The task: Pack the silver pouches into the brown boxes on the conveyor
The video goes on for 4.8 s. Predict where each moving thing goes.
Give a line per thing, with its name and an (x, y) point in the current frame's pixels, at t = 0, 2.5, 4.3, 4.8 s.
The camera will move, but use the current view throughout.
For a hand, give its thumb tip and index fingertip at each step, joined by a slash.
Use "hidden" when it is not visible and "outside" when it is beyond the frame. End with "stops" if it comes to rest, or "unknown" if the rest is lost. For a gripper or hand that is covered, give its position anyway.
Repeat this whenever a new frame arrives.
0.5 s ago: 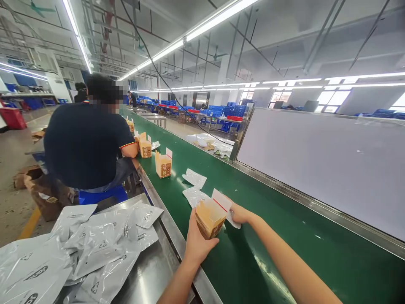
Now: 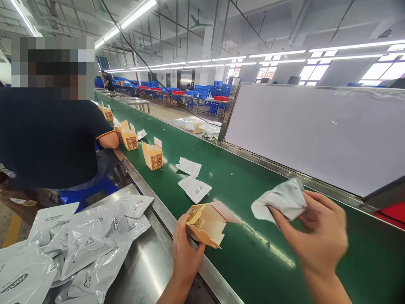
brown cardboard box: (208, 225) (211, 208) hidden hidden
brown cardboard box: (153, 155) (153, 155) (163, 164) hidden
silver pouch: (280, 201) (214, 203) hidden hidden
silver pouch: (189, 166) (189, 166) (248, 206) (213, 177)
left hand: (200, 236)/(188, 215) (203, 210)/(195, 194) (168, 174)/(153, 164) unknown
right hand: (266, 209)/(288, 194) (229, 221)/(215, 217) (247, 208)/(255, 204) (220, 183)/(218, 176)

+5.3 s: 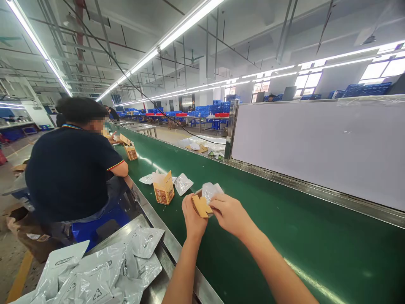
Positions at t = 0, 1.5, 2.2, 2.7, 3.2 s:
brown cardboard box: (164, 189) (164, 189) (164, 189) (199, 221) (220, 235)
silver pouch: (211, 193) (274, 261) hidden hidden hidden
silver pouch: (183, 183) (183, 183) (183, 183) (183, 183) (222, 211)
right hand: (216, 207)/(212, 214) (304, 278)/(286, 282) unknown

